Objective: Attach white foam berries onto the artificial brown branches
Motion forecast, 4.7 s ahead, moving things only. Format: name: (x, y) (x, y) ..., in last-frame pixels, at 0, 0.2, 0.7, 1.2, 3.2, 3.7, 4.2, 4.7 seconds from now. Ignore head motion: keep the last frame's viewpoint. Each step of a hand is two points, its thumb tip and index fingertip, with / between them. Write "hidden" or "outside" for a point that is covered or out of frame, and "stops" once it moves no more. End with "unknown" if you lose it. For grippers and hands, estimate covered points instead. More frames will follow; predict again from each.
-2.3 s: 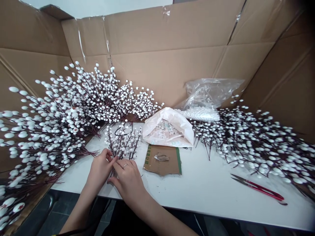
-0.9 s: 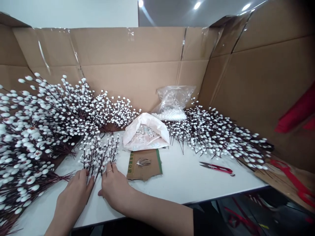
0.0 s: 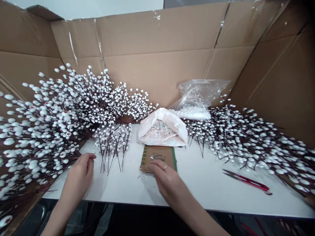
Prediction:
left hand: (93, 159)/(95, 158) (98, 144)/(105, 144) (145, 109)/(150, 111) (133, 118)/(137, 118) unknown
right hand: (157, 170)/(147, 172) (186, 157)/(181, 164) (184, 120)/(189, 129) (184, 125)/(183, 128) (184, 125)/(184, 128) (203, 118)/(206, 126) (204, 120)/(201, 121) (166, 149)/(156, 141)

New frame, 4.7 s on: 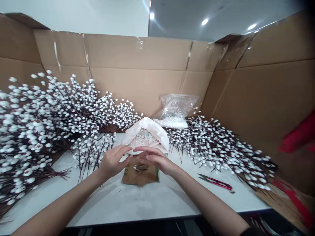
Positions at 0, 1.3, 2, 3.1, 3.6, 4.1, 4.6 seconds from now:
brown branch with a few white berries: hidden hidden hidden (163, 134) (134, 132) (134, 139) (135, 140)
small brown glue applicator with white tip: (141, 167) (141, 167) (141, 167) (141, 167) (141, 167) (143, 160) (143, 160)
left hand: (129, 155)/(132, 150) (127, 153)/(131, 147) (127, 154)/(128, 153) (132, 155)/(134, 157) (131, 149)/(130, 154) (132, 153)/(131, 156) (132, 154)/(131, 158)
right hand: (146, 158)/(137, 150) (178, 126)/(176, 122) (210, 139)/(213, 138) (160, 135)/(164, 137) (136, 147)/(135, 143) (141, 165)/(141, 160) (142, 164)/(143, 163)

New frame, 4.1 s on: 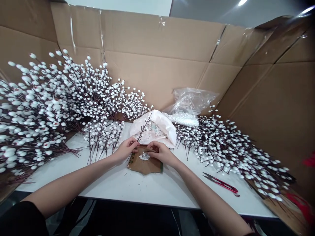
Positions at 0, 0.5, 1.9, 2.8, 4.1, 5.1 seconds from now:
brown branch with a few white berries: (143, 128) (144, 130) (147, 125) (149, 128) (146, 127) (160, 133)
small brown glue applicator with white tip: (150, 150) (149, 150) (157, 141) (152, 144) (151, 145) (170, 139)
left hand: (140, 142)/(138, 145) (140, 143)/(138, 146) (144, 144)/(141, 145) (145, 146)/(141, 148) (143, 144)/(141, 146) (145, 150)/(143, 154)
right hand: (147, 154)/(147, 150) (148, 153)/(150, 153) (155, 142)/(159, 142) (150, 146)/(156, 146) (150, 146)/(155, 146) (166, 139)/(170, 139)

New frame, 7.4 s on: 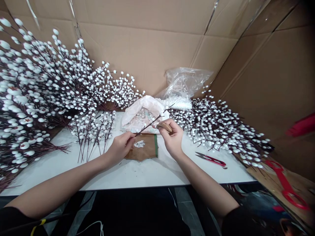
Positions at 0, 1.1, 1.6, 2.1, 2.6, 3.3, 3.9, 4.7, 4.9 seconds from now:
right hand: (160, 128)/(162, 129) (157, 128)/(159, 129) (157, 127)/(160, 129) (157, 127)/(160, 129) (165, 122)/(166, 124) (168, 121)/(169, 122) stops

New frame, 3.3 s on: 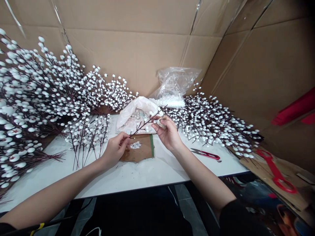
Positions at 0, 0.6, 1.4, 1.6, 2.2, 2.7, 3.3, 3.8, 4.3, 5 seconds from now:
brown branch with a few white berries: (146, 123) (147, 124) (147, 125) (147, 125) (146, 123) (149, 125) (149, 128) (149, 128) (150, 128) (147, 127)
small brown glue applicator with white tip: (161, 124) (162, 123) (163, 124) (163, 124) (170, 120) (175, 118) (177, 118) (178, 118) (178, 117) (172, 119)
right hand: (159, 121)/(161, 122) (161, 121)/(162, 121) (160, 122)/(161, 121) (160, 122)/(162, 122) (169, 117)/(171, 118) (174, 116)/(175, 118) (177, 117)/(178, 118) (177, 117)/(180, 119) (177, 116)/(180, 118) (171, 118)/(175, 119)

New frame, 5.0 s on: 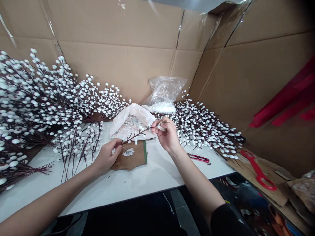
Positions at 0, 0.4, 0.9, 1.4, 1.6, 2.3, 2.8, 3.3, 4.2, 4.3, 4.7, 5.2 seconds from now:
brown branch with a few white berries: (139, 134) (128, 133) (101, 139) (90, 144) (89, 143) (94, 146) (92, 149) (92, 149) (92, 142) (90, 140) (90, 143) (90, 149)
small brown glue applicator with white tip: (161, 126) (152, 113) (131, 96) (124, 85) (122, 88) (116, 94) (116, 96) (117, 97) (121, 102) (121, 100) (120, 97) (118, 94)
left hand: (122, 145)/(123, 145) (119, 106)/(122, 102) (121, 106)/(118, 99) (112, 102)/(111, 106) (112, 103)/(112, 108) (113, 107)/(111, 112) (113, 106)/(112, 112) (112, 105)/(111, 110) (114, 105)/(112, 111) (113, 104)/(110, 110) (113, 105)/(111, 109) (110, 100)/(110, 104)
right hand: (160, 125)/(164, 126) (149, 112)/(155, 113) (129, 96)/(138, 98) (124, 73)/(127, 83) (121, 77)/(124, 85) (113, 85)/(127, 99) (112, 90)/(128, 101) (114, 91)/(128, 101) (119, 101)/(128, 102) (120, 99)/(129, 101) (117, 91)/(131, 98) (114, 90)/(127, 96)

